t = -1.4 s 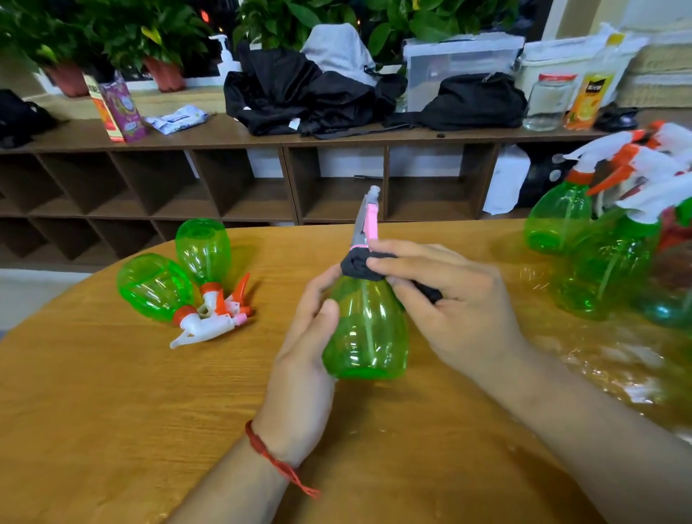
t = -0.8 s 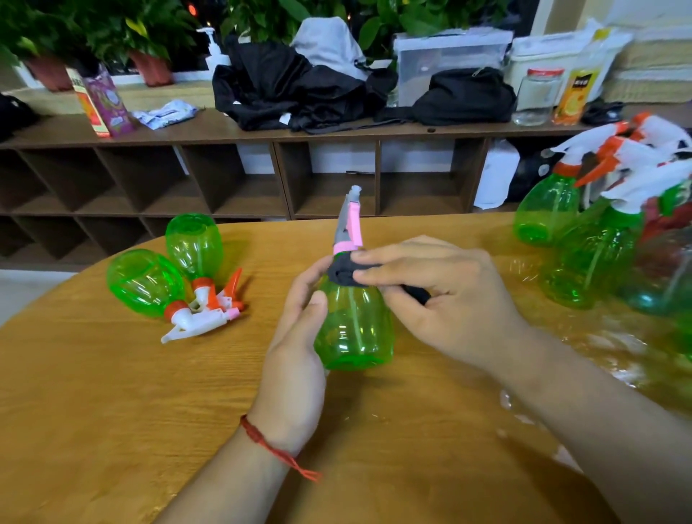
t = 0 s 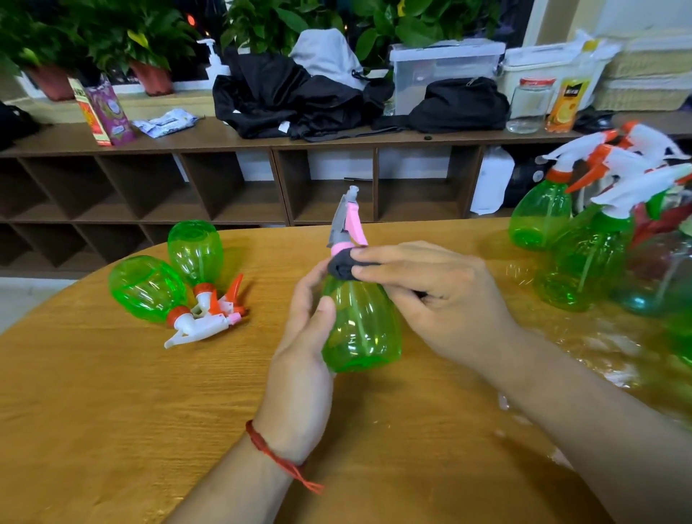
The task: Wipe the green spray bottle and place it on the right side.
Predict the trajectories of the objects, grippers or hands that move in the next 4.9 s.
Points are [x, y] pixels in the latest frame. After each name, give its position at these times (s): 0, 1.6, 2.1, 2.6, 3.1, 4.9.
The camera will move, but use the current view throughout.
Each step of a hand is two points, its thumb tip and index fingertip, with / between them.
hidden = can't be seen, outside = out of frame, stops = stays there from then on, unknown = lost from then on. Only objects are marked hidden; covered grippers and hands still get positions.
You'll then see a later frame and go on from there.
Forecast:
green spray bottle with grey and pink trigger head: [359, 310] [331, 297] [330, 299] [357, 309] [342, 299] [331, 288]
left hand: [334, 296]/[337, 260] [301, 282]/[317, 260] [298, 280]/[318, 262] [325, 294]/[341, 271] [310, 288]/[331, 263] [317, 275]/[341, 259]

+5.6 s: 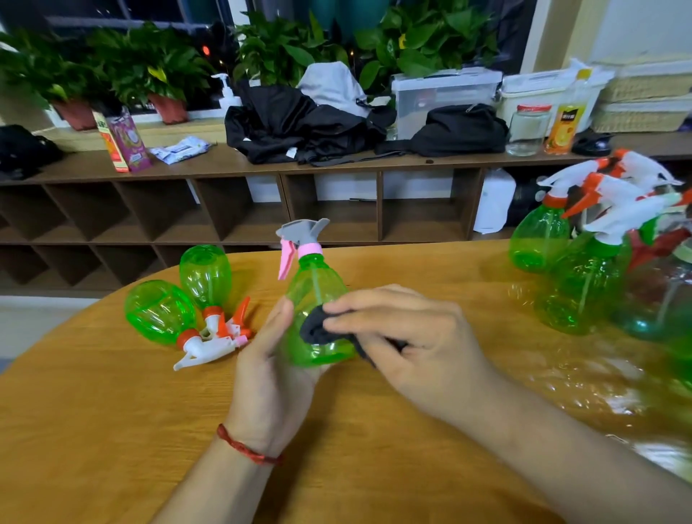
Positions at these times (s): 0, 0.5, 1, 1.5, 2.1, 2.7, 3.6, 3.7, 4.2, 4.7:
green spray bottle with grey and pink trigger head: [317, 304] [316, 306] [303, 301] [307, 300] [313, 303] [369, 332] [359, 330] [362, 336] [383, 355] [377, 345]
dark grey cloth: [322, 327] [363, 306] [368, 308] [345, 339] [364, 308] [391, 280] [385, 283] [395, 262] [381, 259] [392, 271]
left hand: [298, 302]/[330, 286] [286, 302]/[326, 284] [280, 291]/[310, 278] [287, 296]/[324, 291] [292, 297]/[332, 285] [355, 318]/[362, 288] [363, 331]/[351, 283] [374, 338]/[358, 283] [399, 361]/[389, 300] [391, 344]/[377, 296]
right hand: [363, 314]/[338, 311] [373, 308]/[357, 291] [367, 322]/[363, 301] [358, 343]/[339, 336] [371, 314]/[353, 299] [389, 287]/[382, 262] [393, 284]/[375, 255] [402, 268]/[389, 235] [405, 262]/[383, 240] [422, 271]/[389, 265]

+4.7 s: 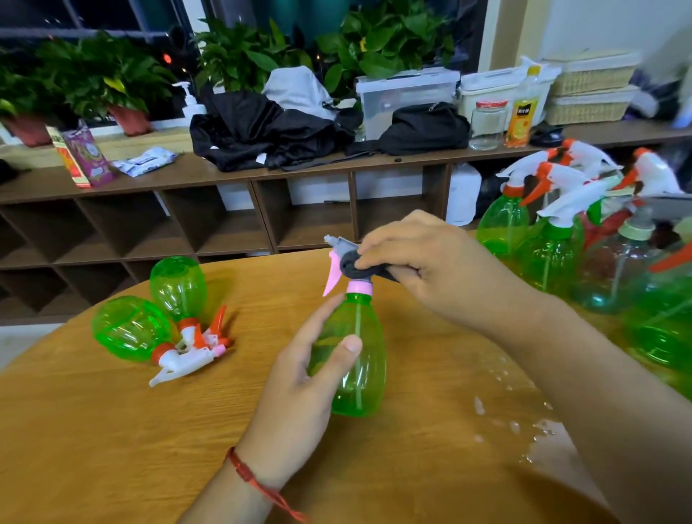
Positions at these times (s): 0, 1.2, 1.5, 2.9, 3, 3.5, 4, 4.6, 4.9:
green spray bottle with grey and pink trigger head: [353, 340] [344, 328] [359, 336] [339, 337] [351, 342] [360, 349] [365, 352] [340, 337] [339, 339]
dark grey cloth: [363, 267] [411, 232] [382, 230] [361, 254] [367, 248] [369, 254] [350, 263] [363, 289] [358, 284]
left hand: [365, 337]/[349, 293] [332, 326]/[327, 290] [340, 334]/[336, 292] [349, 353]/[330, 292] [372, 352]/[342, 292] [342, 343]/[331, 292] [350, 336]/[332, 292] [312, 322]/[304, 280] [305, 324]/[306, 284]
right hand: [392, 265]/[360, 262] [410, 222]/[405, 190] [373, 255]/[369, 208] [370, 264]/[347, 231] [375, 255]/[362, 221] [371, 267]/[357, 229] [358, 270]/[343, 242] [377, 285]/[350, 266] [374, 281]/[346, 263]

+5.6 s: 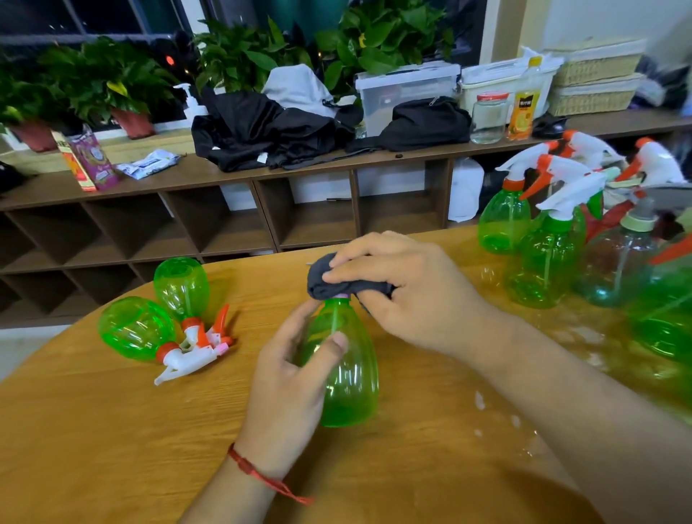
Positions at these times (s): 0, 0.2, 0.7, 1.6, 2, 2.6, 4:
green spray bottle with grey and pink trigger head: [344, 354] [329, 340] [378, 370] [597, 296] [594, 300] [589, 306] [589, 306]
dark grey cloth: [338, 283] [364, 268] [473, 288] outside [649, 215] [278, 344] [353, 406]
green spray bottle with white and orange trigger head: [143, 331] [143, 331] [143, 331] [143, 331] [143, 331] [108, 330] [221, 380]
left hand: [346, 334]/[332, 290] [321, 325]/[313, 281] [389, 372]/[381, 299] [638, 332]/[577, 267] [531, 309]/[494, 264] [181, 365]/[181, 327] [224, 361]/[229, 343]
right hand: [364, 282]/[331, 268] [376, 266]/[347, 245] [445, 263]/[443, 250] outside [598, 212]/[627, 137] [275, 325]/[250, 299] [346, 368]/[345, 348]

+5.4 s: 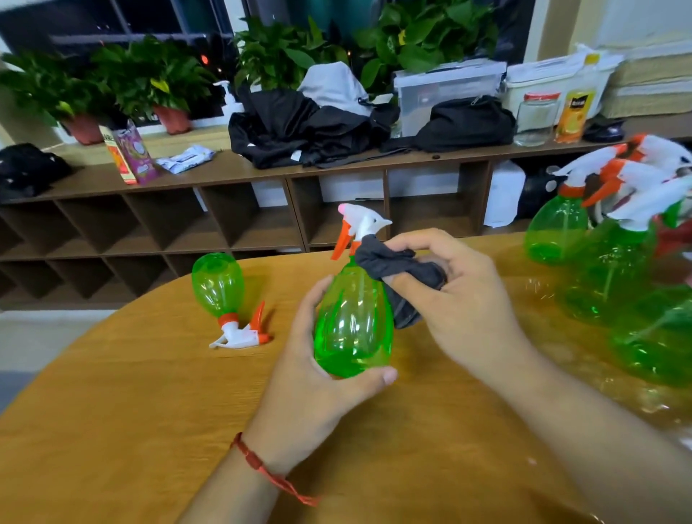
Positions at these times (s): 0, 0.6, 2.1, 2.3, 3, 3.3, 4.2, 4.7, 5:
dark grey cloth: [398, 272] [373, 289] [336, 323] [368, 283] [354, 291] [330, 338] [339, 317] [376, 271] [371, 286]
green spray bottle with white and orange trigger head: [353, 313] [334, 312] [323, 306] [368, 330] [353, 328] [319, 313] [328, 322] [374, 331] [366, 335]
left hand: [398, 383]/[347, 280] [373, 374]/[319, 270] [364, 363]/[311, 276] [403, 383]/[352, 285] [392, 367]/[338, 279] [365, 361]/[304, 280] [373, 364]/[313, 279] [396, 389]/[344, 288] [405, 390]/[340, 284]
right hand: [391, 276]/[387, 247] [386, 297]/[362, 279] [356, 326]/[336, 302] [386, 283]/[362, 263] [385, 295]/[354, 277] [372, 328]/[336, 332] [378, 312]/[342, 304] [394, 275]/[369, 252] [380, 300]/[361, 276]

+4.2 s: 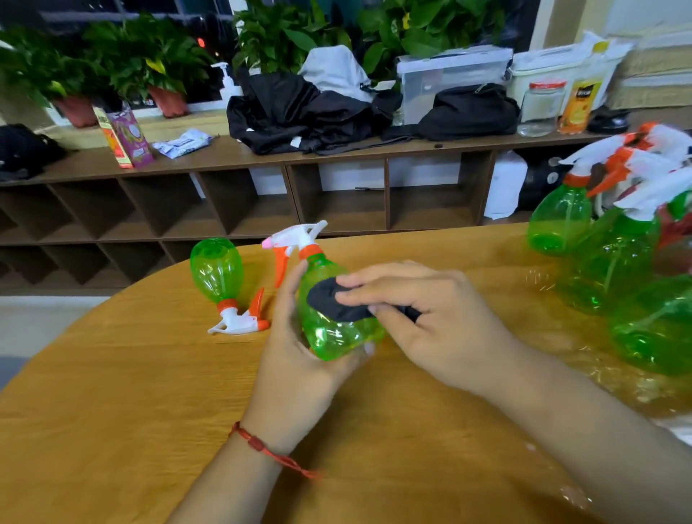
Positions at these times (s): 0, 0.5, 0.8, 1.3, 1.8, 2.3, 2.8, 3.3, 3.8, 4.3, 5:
dark grey cloth: [342, 301] [379, 256] [374, 271] [361, 295] [367, 273] [357, 293] [369, 275] [343, 298] [369, 275] [347, 303] [348, 298]
green spray bottle with white and orange trigger head: [333, 304] [375, 312] [367, 314] [324, 296] [370, 320] [329, 296] [372, 321] [318, 296] [375, 320] [316, 298] [334, 314]
left hand: [374, 349]/[315, 264] [397, 374]/[347, 273] [407, 375]/[342, 269] [368, 349]/[309, 262] [406, 366]/[353, 265] [371, 340]/[307, 258] [410, 376]/[361, 271] [363, 338]/[302, 258] [403, 377]/[360, 276] [367, 333]/[300, 258] [377, 356]/[324, 261]
right hand: [380, 297]/[345, 288] [398, 260]/[373, 236] [383, 285]/[364, 260] [366, 299]/[355, 285] [378, 277]/[365, 256] [368, 293]/[355, 273] [380, 276]/[368, 257] [364, 299]/[351, 280] [383, 275]/[369, 257] [370, 301]/[357, 285] [364, 301]/[350, 283]

